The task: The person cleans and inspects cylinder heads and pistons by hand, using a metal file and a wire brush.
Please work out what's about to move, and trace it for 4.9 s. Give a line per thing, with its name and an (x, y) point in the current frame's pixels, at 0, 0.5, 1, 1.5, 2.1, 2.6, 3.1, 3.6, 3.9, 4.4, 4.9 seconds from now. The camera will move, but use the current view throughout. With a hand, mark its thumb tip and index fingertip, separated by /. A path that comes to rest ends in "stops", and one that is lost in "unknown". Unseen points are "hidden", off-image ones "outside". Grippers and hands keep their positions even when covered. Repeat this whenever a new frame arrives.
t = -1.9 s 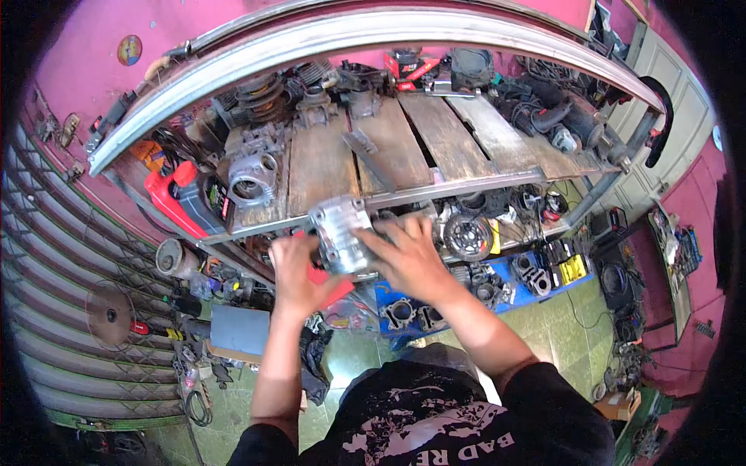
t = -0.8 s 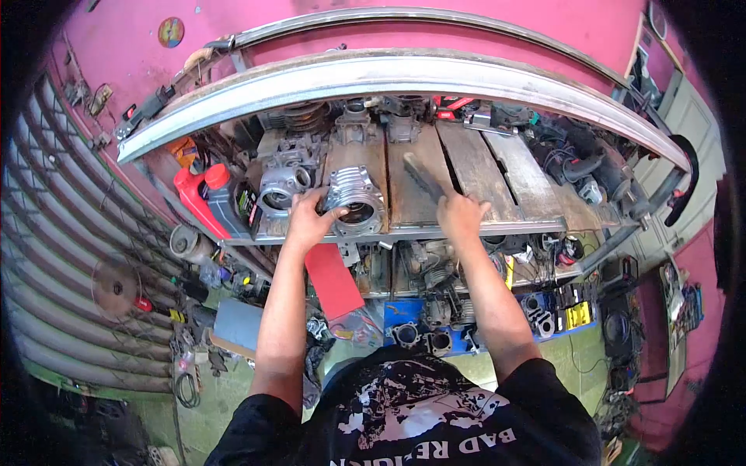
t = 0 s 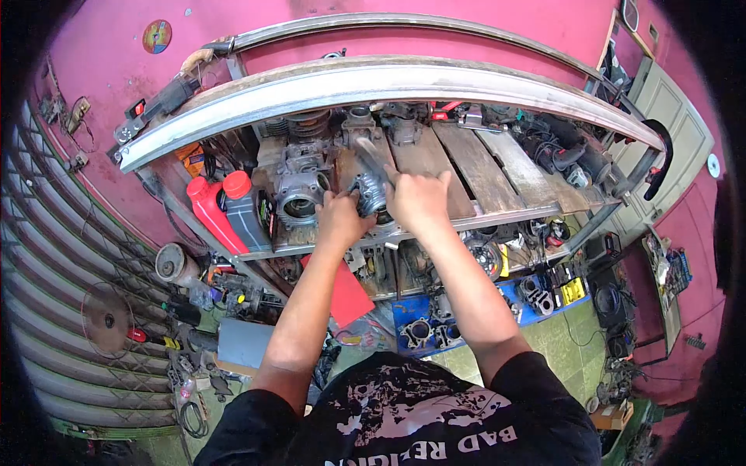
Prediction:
dark-handled wire brush: (378, 163) (399, 197) (386, 182) (385, 161) (368, 164) (385, 169) (423, 197) (424, 193) (416, 177) (425, 195) (429, 202)
right hand: (391, 191)/(391, 172) (413, 234)/(414, 206) (398, 227)/(398, 202) (397, 191)/(399, 170) (380, 204)/(377, 180) (399, 200)/(398, 178) (435, 240)/(439, 213) (433, 227)/(436, 200) (424, 200)/(422, 184) (428, 218)/(429, 203) (434, 227)/(434, 209)

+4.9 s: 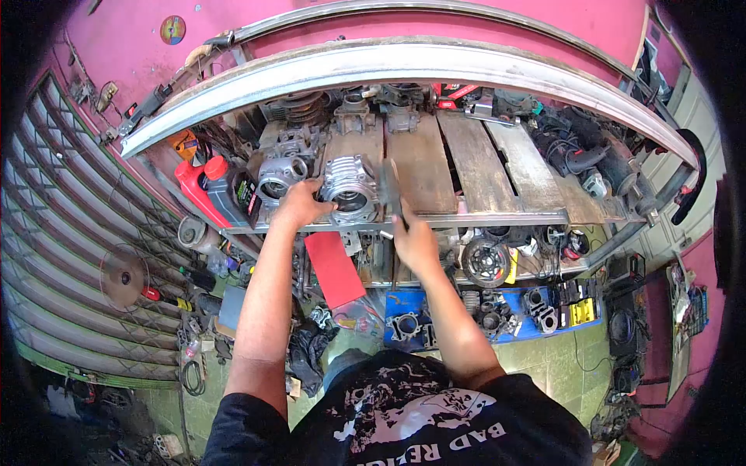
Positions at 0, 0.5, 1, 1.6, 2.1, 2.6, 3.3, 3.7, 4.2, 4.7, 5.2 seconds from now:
dark-handled wire brush: (393, 193) (393, 205) (392, 216) (388, 199) (389, 218) (384, 211) (373, 202) (388, 172) (386, 192) (388, 202) (404, 207)
left hand: (332, 209)/(320, 181) (334, 206)/(321, 180) (334, 211)/(321, 181) (331, 209)/(322, 178) (341, 209)/(328, 184) (346, 205)/(331, 191) (348, 201)/(338, 196) stops
right hand: (395, 220)/(403, 201) (394, 232)/(403, 213) (387, 247)/(400, 223) (387, 225)/(401, 202) (379, 246)/(398, 225) (359, 240)/(388, 218) (350, 235)/(382, 212) (369, 201)/(397, 177) (367, 221)/(397, 199) (366, 229)/(394, 213) (379, 238)/(402, 220)

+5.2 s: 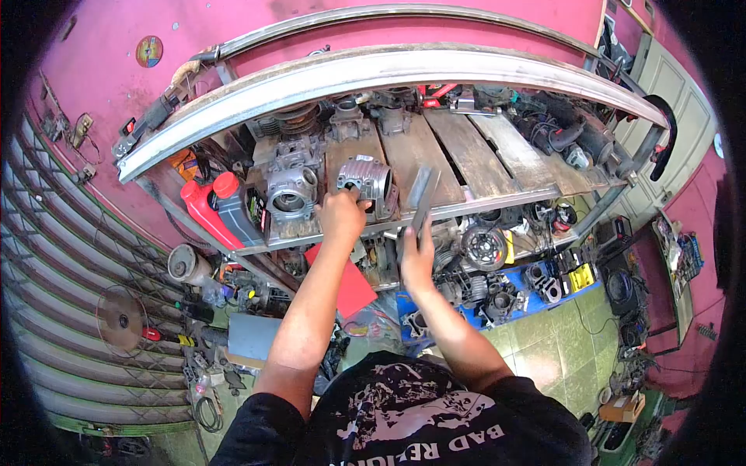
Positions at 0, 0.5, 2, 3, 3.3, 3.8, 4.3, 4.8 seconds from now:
dark-handled wire brush: (422, 202) (396, 217) (394, 217) (387, 174) (388, 174) (398, 196) (394, 203) (391, 207)
left hand: (366, 203)/(356, 200) (370, 204)/(358, 198) (363, 195)/(348, 157) (355, 195)/(344, 161) (356, 194)/(345, 161) (356, 194)/(344, 160) (363, 205)/(353, 180) (359, 205)/(365, 179)
right hand: (404, 233)/(419, 214) (386, 255)/(403, 229) (375, 246)/(401, 220) (388, 208)/(397, 174) (390, 212)/(397, 177) (388, 224)/(406, 191) (376, 231)/(403, 203) (377, 237)/(398, 209)

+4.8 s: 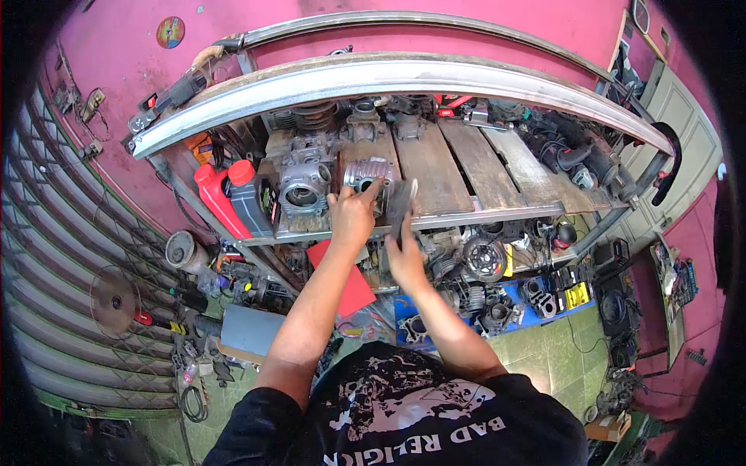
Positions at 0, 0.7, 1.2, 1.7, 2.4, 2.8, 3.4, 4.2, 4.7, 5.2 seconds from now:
dark-handled wire brush: (403, 210) (403, 222) (400, 221) (400, 221) (407, 172) (398, 157) (406, 182) (411, 229) (438, 179) (439, 178)
left hand: (373, 205)/(381, 181) (371, 203)/(378, 181) (359, 191)/(349, 180) (380, 201)/(374, 202) (381, 199)/(377, 203) (380, 203)/(377, 205) (378, 204)/(378, 203) (381, 222)/(377, 205) (377, 234)/(374, 219) (384, 199)/(380, 178)
right hand: (387, 238)/(410, 212) (391, 260)/(415, 227) (377, 252)/(407, 226) (376, 251)/(408, 226) (405, 196)/(416, 175) (391, 194)/(408, 161) (403, 208)/(413, 183) (407, 268)/(417, 230) (447, 204)/(440, 180) (390, 209)/(405, 165)

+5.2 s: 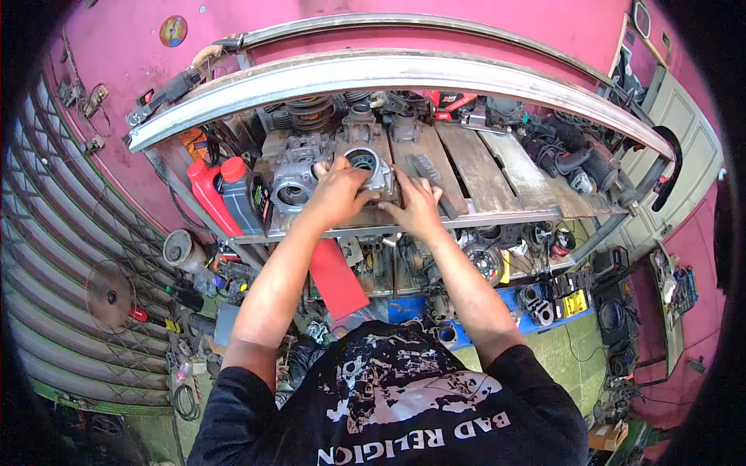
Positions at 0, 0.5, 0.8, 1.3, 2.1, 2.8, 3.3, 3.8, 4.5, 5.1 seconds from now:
dark-handled wire brush: (432, 181) (432, 181) (432, 179) (450, 204) (392, 194) (373, 220) (424, 195) (436, 180) (446, 187) (446, 187)
left hand: (373, 198)/(370, 177) (367, 171)/(367, 144) (360, 209)/(331, 189) (343, 197)/(341, 197) (343, 197)/(344, 194) (344, 199)/(344, 196) (346, 201)/(348, 198) (348, 198)/(346, 193) (369, 184)/(364, 158) (370, 207)/(359, 177)
right hand: (380, 209)/(396, 164) (390, 195)/(396, 175) (426, 209)/(436, 183) (452, 234)/(460, 206) (376, 238)/(397, 217) (369, 252)/(387, 234) (407, 237)/(429, 215) (461, 212)/(448, 186) (400, 181)/(381, 155) (400, 197)/(391, 173)

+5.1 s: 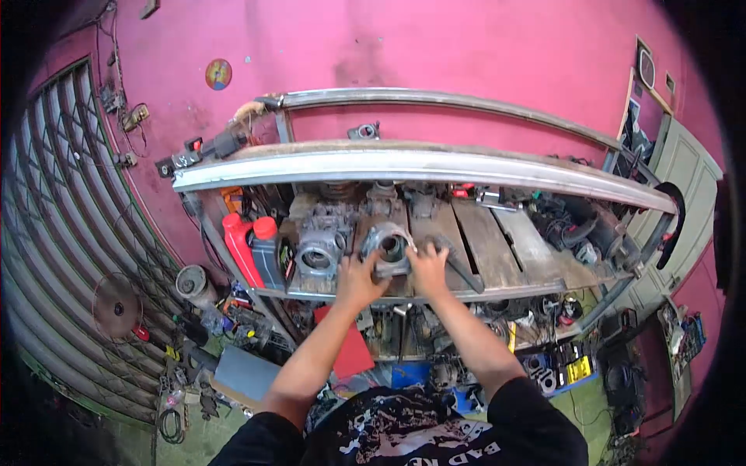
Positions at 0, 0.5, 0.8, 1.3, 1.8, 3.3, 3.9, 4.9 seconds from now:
silver finned cylinder head: (387, 248) (384, 259) (385, 257) (385, 260) (389, 260) (385, 232) hidden hidden
left hand: (385, 279)/(378, 251) (377, 293)/(377, 276) (379, 281)/(381, 245) (370, 276)/(378, 244) (373, 270)/(375, 247) (373, 231)/(368, 209) (341, 459)/(335, 453) (437, 387)/(433, 375)
right hand: (414, 271)/(408, 249) (407, 290)/(403, 274) (407, 275)/(396, 240) (407, 268)/(390, 244) (403, 271)/(388, 242) (400, 240)/(390, 214) outside/(442, 456) (435, 379)/(456, 363)

